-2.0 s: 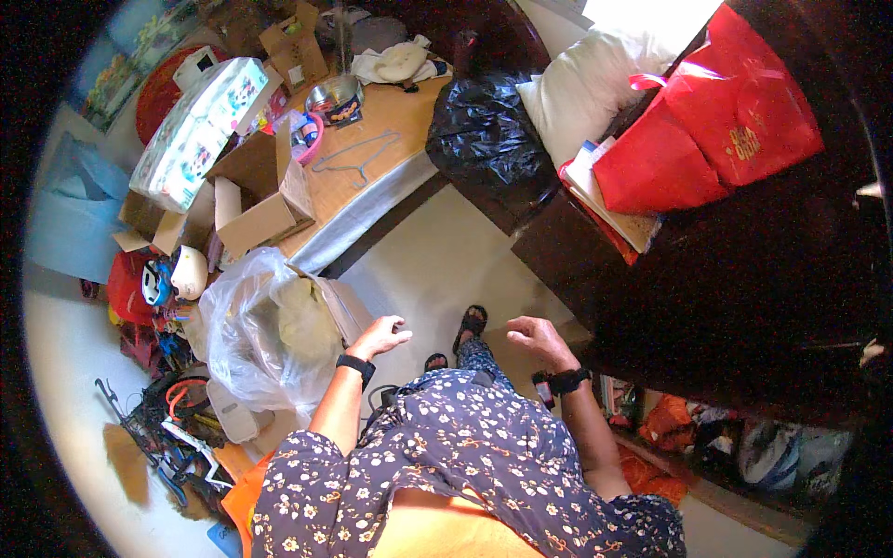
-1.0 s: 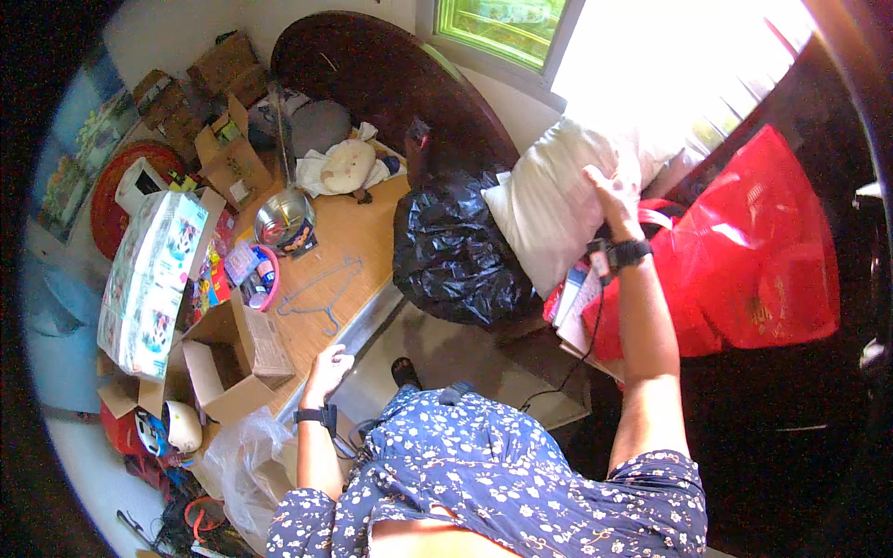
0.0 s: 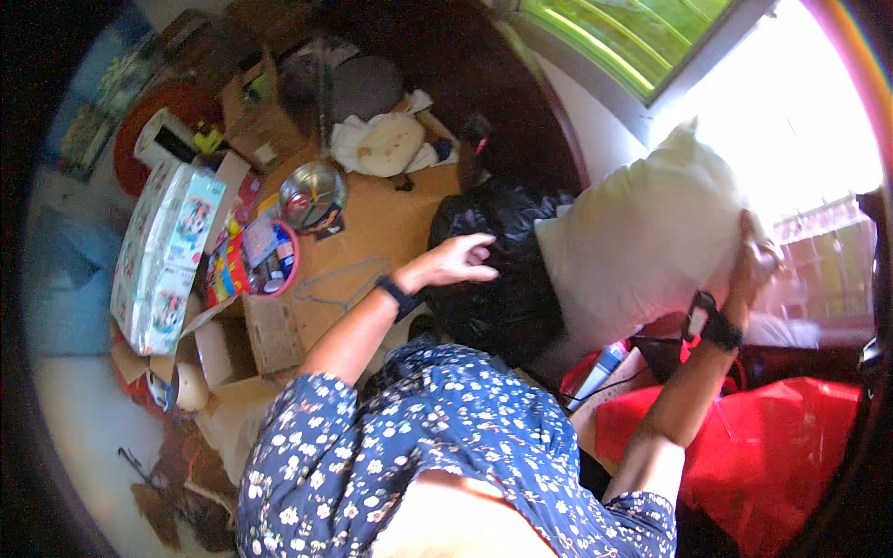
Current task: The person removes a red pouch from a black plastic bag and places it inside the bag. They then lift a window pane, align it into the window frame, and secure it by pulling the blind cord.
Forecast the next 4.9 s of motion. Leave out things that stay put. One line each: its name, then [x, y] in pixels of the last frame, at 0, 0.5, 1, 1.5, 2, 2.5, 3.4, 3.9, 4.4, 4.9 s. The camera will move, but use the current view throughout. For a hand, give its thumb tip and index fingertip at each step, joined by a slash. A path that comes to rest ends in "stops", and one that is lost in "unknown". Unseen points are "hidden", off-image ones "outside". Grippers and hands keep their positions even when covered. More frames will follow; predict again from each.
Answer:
white pillow: [645, 240] [683, 54] [478, 60] outside stops
black plastic bag: [495, 272] [495, 272] [495, 272] [557, 219] [564, 211] [547, 203] [558, 196] [551, 202] stops
left hand: [491, 277]/[492, 240] [565, 79]/[564, 75] [407, 51]/[405, 56] [521, 153]/[522, 154] [584, 161]/[576, 139] [540, 106]/[544, 102] [602, 144]/[602, 124] [548, 150]/[551, 130] [553, 153]/[557, 128] [522, 166]/[529, 150]
right hand: [742, 213]/[745, 221] [752, 66]/[764, 66] [667, 102]/[670, 95] [624, 214]/[638, 226] [589, 172]/[591, 173] [600, 173]/[617, 156] [625, 148]/[625, 150] [645, 175]/[647, 178] [573, 205]/[583, 192] [554, 206]/[551, 216]

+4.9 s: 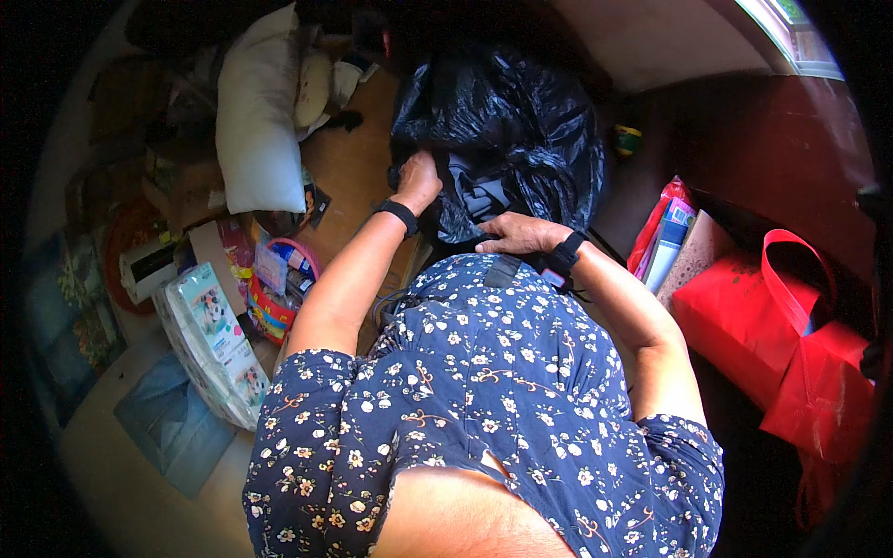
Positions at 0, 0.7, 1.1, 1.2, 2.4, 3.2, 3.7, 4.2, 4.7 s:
black plastic bag: [498, 139] [504, 141] [503, 133] [505, 133] [524, 125] [516, 125] [518, 131] [503, 144] [495, 153]
left hand: [430, 176]/[429, 150] [412, 158]/[404, 123] [419, 157]/[410, 118] [419, 159]/[411, 119] [431, 151]/[429, 119] [426, 145]/[433, 134] [457, 183]/[484, 178] [497, 258]/[523, 220] [501, 166]/[506, 161]
right hand: [475, 249]/[482, 240] [491, 205]/[493, 209] [532, 183]/[532, 185] [527, 191]/[527, 194] [523, 160]/[513, 153] [546, 171]/[551, 164] [577, 157]/[604, 122] [555, 198]/[548, 195] [538, 222]/[546, 228]

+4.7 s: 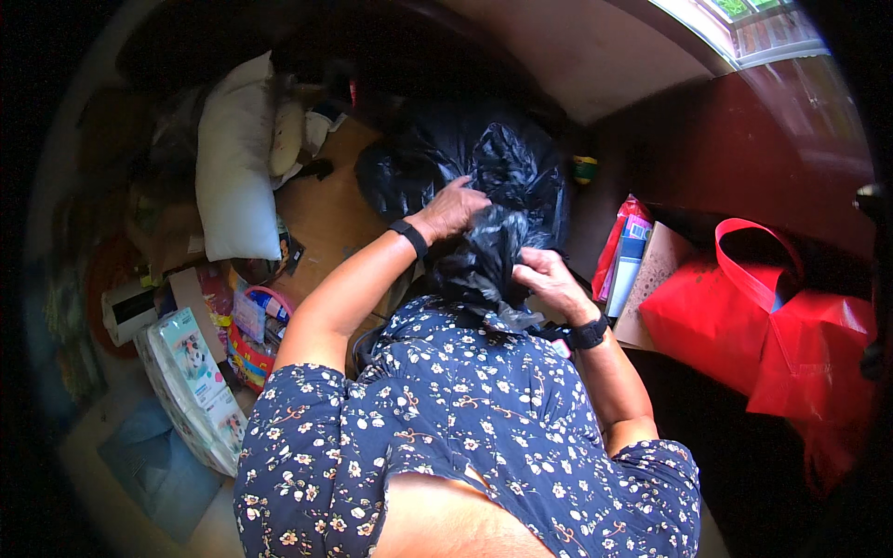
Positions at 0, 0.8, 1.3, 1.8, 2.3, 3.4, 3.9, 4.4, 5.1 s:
black plastic bag: [477, 202] [474, 201] [479, 218] [477, 207] [478, 205] [500, 213] [471, 198] [474, 195] [457, 186]
left hand: [482, 215]/[487, 211] [470, 252]/[475, 253] [443, 251]/[457, 233] [443, 203]/[463, 205] [436, 194]/[452, 198] [459, 228]/[456, 225] [406, 202]/[416, 200] [435, 216]/[442, 190] [435, 193]/[427, 169]
right hand: [514, 270]/[521, 277] [548, 244]/[534, 234] [531, 262]/[528, 231] [480, 232]/[481, 195] [510, 218]/[504, 217] [581, 231]/[567, 233] [548, 151]/[549, 151] [472, 183]/[472, 173] [521, 203]/[533, 187]

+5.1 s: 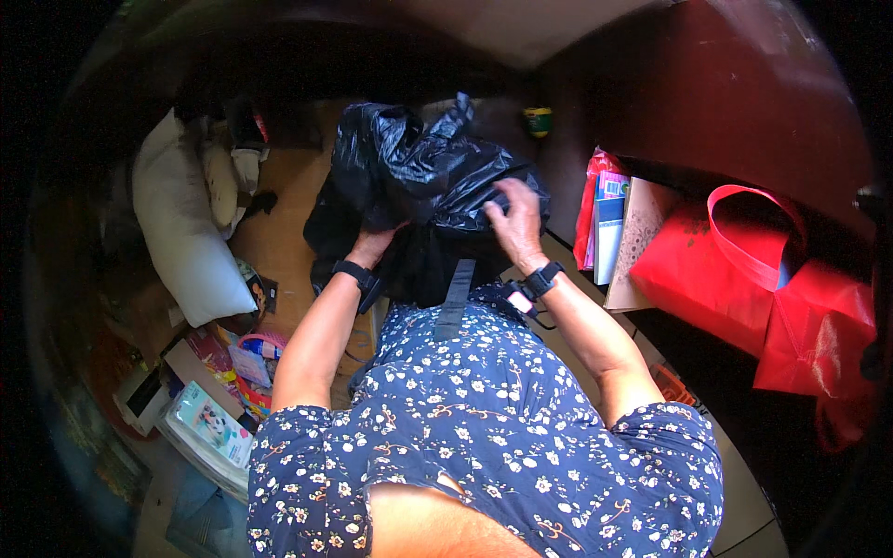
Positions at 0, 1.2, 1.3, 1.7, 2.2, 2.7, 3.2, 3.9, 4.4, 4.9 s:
black plastic bag: [426, 202] [433, 209] [432, 209] [416, 207] [371, 223] [386, 229] [393, 236] [405, 239] [397, 242] [409, 226]
red pouch: [254, 126] [254, 126] [254, 126] [254, 126] [254, 126] [254, 126] [254, 126] [254, 126] [380, 93] [466, 112]
left hand: [407, 214]/[394, 192] [388, 224]/[393, 216] [385, 225]/[390, 216] [330, 239]/[337, 228] [285, 256]/[291, 247] [312, 255]/[313, 246] [336, 261]/[333, 253] [376, 249]/[367, 238] [391, 253]/[379, 237] [396, 228]/[380, 213]
right hand: [491, 205]/[500, 186] [513, 214]/[527, 226] [512, 215]/[526, 226] [495, 215]/[506, 227] [452, 217]/[464, 227] [459, 227]/[470, 231] [476, 233]/[487, 238] [485, 179]/[489, 164] [415, 125]/[416, 107] [502, 146]/[505, 140]

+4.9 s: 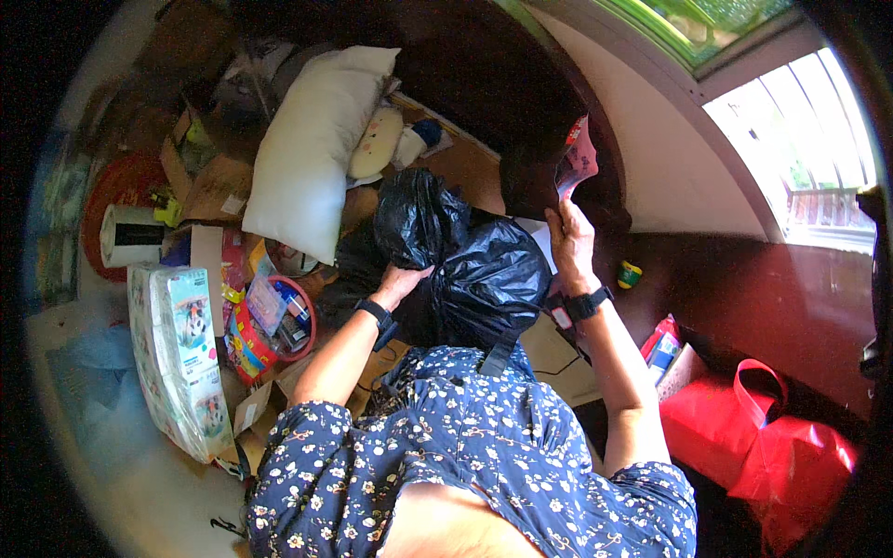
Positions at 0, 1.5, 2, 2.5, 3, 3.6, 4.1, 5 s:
black plastic bag: [449, 268] [385, 282] stops
red pouch: [561, 167] [471, 283] [467, 280] [467, 289] [480, 282] [483, 291] [502, 294] [517, 294]
left hand: [434, 268]/[421, 250] [411, 260]/[431, 250] [401, 255]/[422, 244] [399, 254]/[420, 242] [420, 257]/[432, 238] [438, 265]/[435, 238] [501, 290]/[517, 249] [490, 277]/[493, 269]
right hand: [550, 213]/[554, 209] [540, 324]/[541, 309] [532, 324]/[534, 310] [549, 336]/[553, 324] [557, 313]/[557, 300] [553, 307]/[552, 299] [543, 292]/[547, 272] [528, 285]/[531, 278]

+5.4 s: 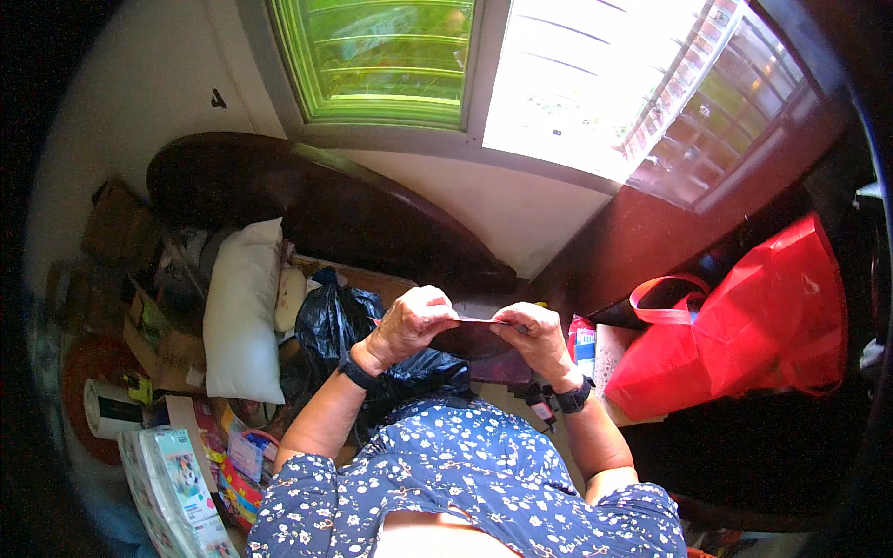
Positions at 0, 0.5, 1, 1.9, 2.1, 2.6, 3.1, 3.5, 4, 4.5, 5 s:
red pouch: [472, 336] [469, 328] [464, 330] [463, 314] [460, 318] [457, 327] stops
left hand: [456, 324]/[457, 319] [465, 316]/[469, 310] [468, 318]/[470, 311] [410, 295]/[409, 295] [436, 309]/[434, 305] [446, 316]/[443, 309] [449, 321]/[448, 313] stops
right hand: [494, 327]/[499, 319] [482, 318]/[488, 313] [478, 319]/[483, 312] [513, 321]/[518, 305] [489, 335]/[494, 293] [471, 322]/[477, 315] [469, 324]/[476, 317] [466, 323]/[474, 317] [465, 327]/[473, 322] [474, 329]/[478, 322] [475, 332]/[480, 323]

